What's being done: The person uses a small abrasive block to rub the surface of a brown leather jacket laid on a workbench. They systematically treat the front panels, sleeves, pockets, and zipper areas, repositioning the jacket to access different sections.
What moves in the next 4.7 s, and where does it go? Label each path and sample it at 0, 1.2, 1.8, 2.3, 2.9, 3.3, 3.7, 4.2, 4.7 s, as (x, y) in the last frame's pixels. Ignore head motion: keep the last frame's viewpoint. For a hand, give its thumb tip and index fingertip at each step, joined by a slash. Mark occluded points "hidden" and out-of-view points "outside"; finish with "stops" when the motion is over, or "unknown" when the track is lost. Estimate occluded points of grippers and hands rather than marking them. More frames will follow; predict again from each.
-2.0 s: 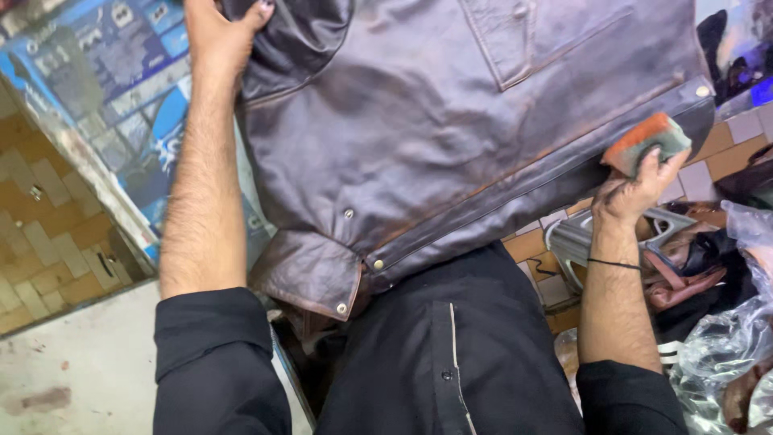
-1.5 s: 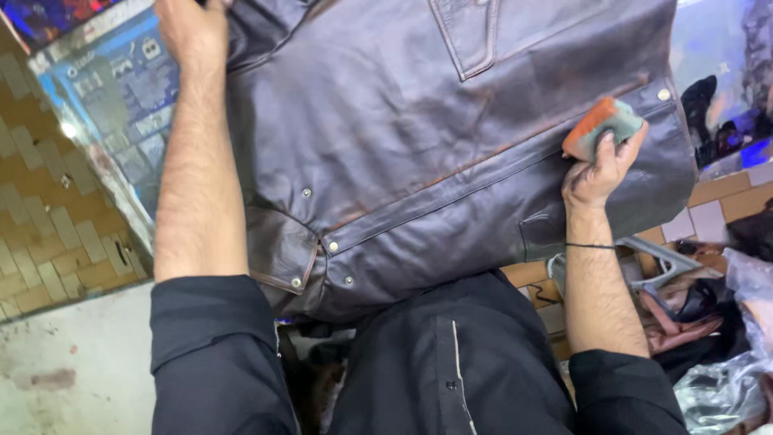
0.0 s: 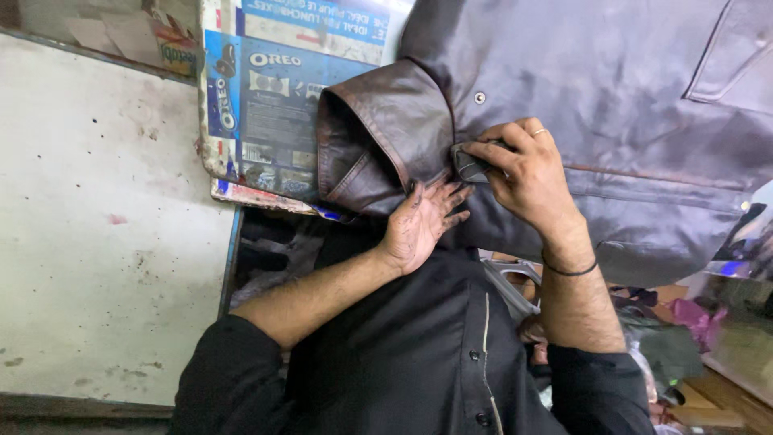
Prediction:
brown leather jacket: (568, 139) (559, 151) (551, 153) (543, 160) (541, 171) (543, 177) (555, 172) (589, 177) (615, 186)
orange-stained green sponge block: (473, 161) (472, 197) (574, 214) (597, 215) (592, 228) (661, 242) (695, 242) (705, 250) outside
left hand: (416, 181)/(457, 169) (433, 177)/(481, 176) (450, 181)/(494, 182) (482, 184)/(528, 196) (532, 192)/(574, 209) (573, 206)/(608, 223) (598, 212)/(630, 226) (663, 221)/(696, 234) (731, 241)/(750, 254)
right hand: (490, 173)/(465, 151) (501, 211)/(493, 193) (579, 221)/(578, 202) (587, 220)/(582, 203) (617, 242)/(610, 227) (663, 249)/(655, 232) (684, 253)/(680, 236) (741, 268)/(737, 249) outside

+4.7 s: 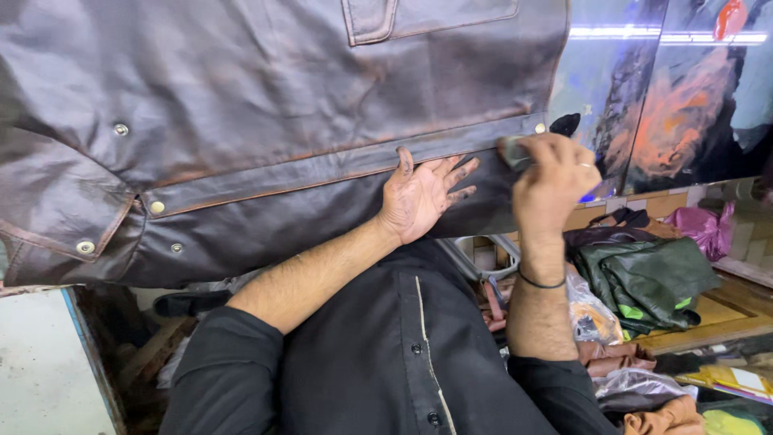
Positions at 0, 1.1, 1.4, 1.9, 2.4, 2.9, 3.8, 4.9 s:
brown leather jacket: (284, 133) (316, 143) (319, 137) (321, 128) (315, 121) (296, 134) (276, 127) (160, 71)
orange-stained green sponge block: (516, 152) (567, 164) (578, 149) (591, 129) (537, 128) (495, 147) (429, 135) (186, 130)
left hand: (396, 152)/(464, 151) (478, 142)/(534, 153) (496, 152)/(531, 161) (424, 164)/(461, 165) (401, 173)/(434, 163) (389, 171)/(429, 156) (333, 175)/(372, 150) (89, 180)/(151, 147)
right hand: (520, 162)/(504, 144) (591, 182)/(584, 155) (600, 163)/(597, 137) (603, 143)/(592, 117) (552, 138)/(535, 118) (522, 152)/(503, 137) (441, 154)/(426, 134) (203, 149)/(170, 133)

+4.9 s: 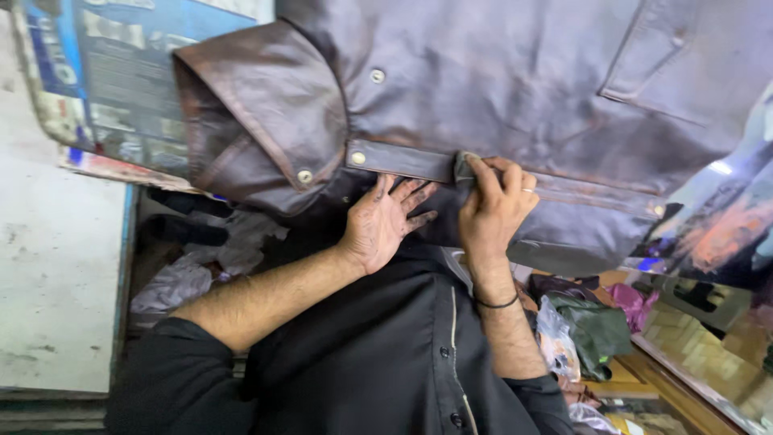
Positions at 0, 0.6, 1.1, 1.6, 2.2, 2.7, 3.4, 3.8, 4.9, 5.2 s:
brown leather jacket: (495, 121) (473, 97) (475, 96) (476, 87) (471, 74) (474, 67) (475, 68) (471, 35) (477, 68) (481, 59)
orange-stained green sponge block: (465, 168) (349, 145) (412, 146) (381, 129) (586, 164) (518, 144) (492, 136) (592, 147) (526, 244) (520, 242)
left hand: (378, 177)/(412, 162) (322, 139)/(377, 141) (337, 134)/(380, 132) (338, 105)/(386, 118) (363, 111)/(397, 110) (410, 104)/(450, 117) (455, 94)/(488, 123) (471, 94)/(497, 114) outside outside
right hand: (464, 187)/(454, 166) (366, 166)/(349, 137) (448, 163)/(436, 137) (401, 146)/(392, 121) (583, 181)/(585, 156) (503, 154)/(527, 134) (499, 160)/(520, 139) (578, 164)/(599, 148) (541, 252)/(538, 248) (536, 248)/(539, 216)

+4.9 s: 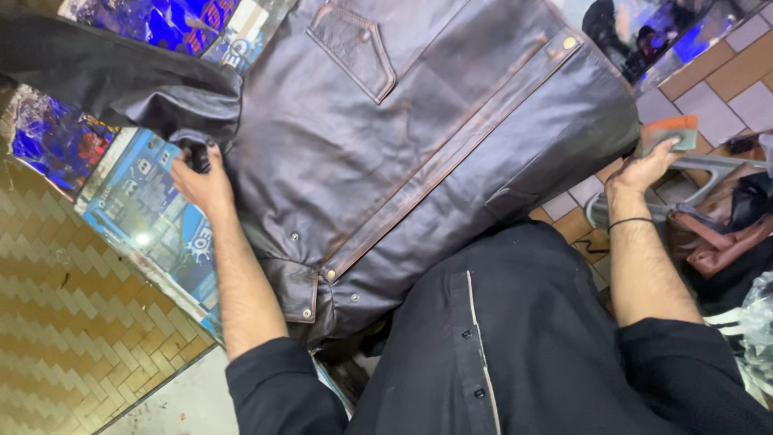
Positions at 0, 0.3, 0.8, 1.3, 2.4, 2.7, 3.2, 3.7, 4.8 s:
brown leather jacket: (399, 163) (393, 158) (413, 145) (443, 160) (331, 130) (327, 133) (325, 142) (354, 124) (439, 35)
orange-stained green sponge block: (668, 134) (657, 142) hidden hidden (641, 41) (622, 32) hidden hidden outside
left hand: (218, 146)/(185, 148) (213, 115)/(169, 117) (135, 66)/(130, 62) (124, 58)/(91, 46) unknown
right hand: (690, 124)/(696, 113) (680, 127)/(638, 101) unknown

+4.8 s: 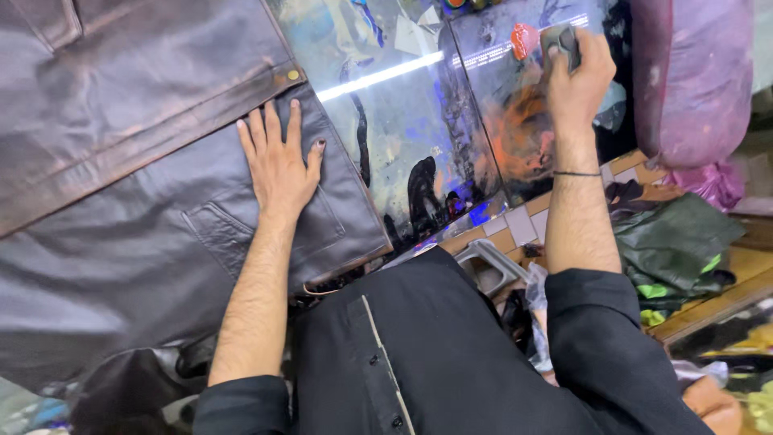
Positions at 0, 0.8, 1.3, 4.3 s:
brown leather jacket: (157, 175) (210, 223) (212, 242) (186, 318)
orange-stained green sponge block: (559, 46) (537, 93) (531, 117) (247, 111)
left hand: (321, 146)/(294, 104) (318, 144)/(291, 110) (316, 147)/(291, 115) (271, 144)/(225, 120)
right hand: (554, 59)/(562, 46) (554, 95)/(554, 82) (545, 112)/(546, 103) (255, 109)/(248, 92)

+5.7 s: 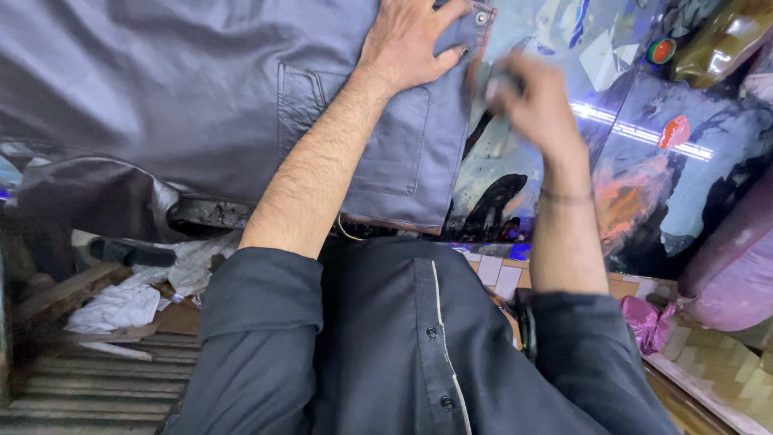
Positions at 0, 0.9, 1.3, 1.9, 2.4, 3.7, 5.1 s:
brown leather jacket: (230, 103) (232, 93) (236, 106) (234, 122) (239, 128) (244, 135) (242, 10)
orange-stained green sponge block: (495, 82) (496, 73) (514, 208) (482, 133) (471, 210) (480, 169) (447, 266)
left hand: (458, 53)/(464, 8) (455, 60)/outside (449, 90)/(472, 43) (430, 193)/(444, 144) (428, 193)/(442, 147) (416, 182)/(456, 128) (383, 170)/(411, 147)
right hand: (495, 92)/(500, 74) (501, 82)/(504, 71) (506, 215)/(520, 199) (481, 142)/(488, 121) (472, 226)/(470, 203) (490, 178)/(494, 172) (438, 268)/(458, 260)

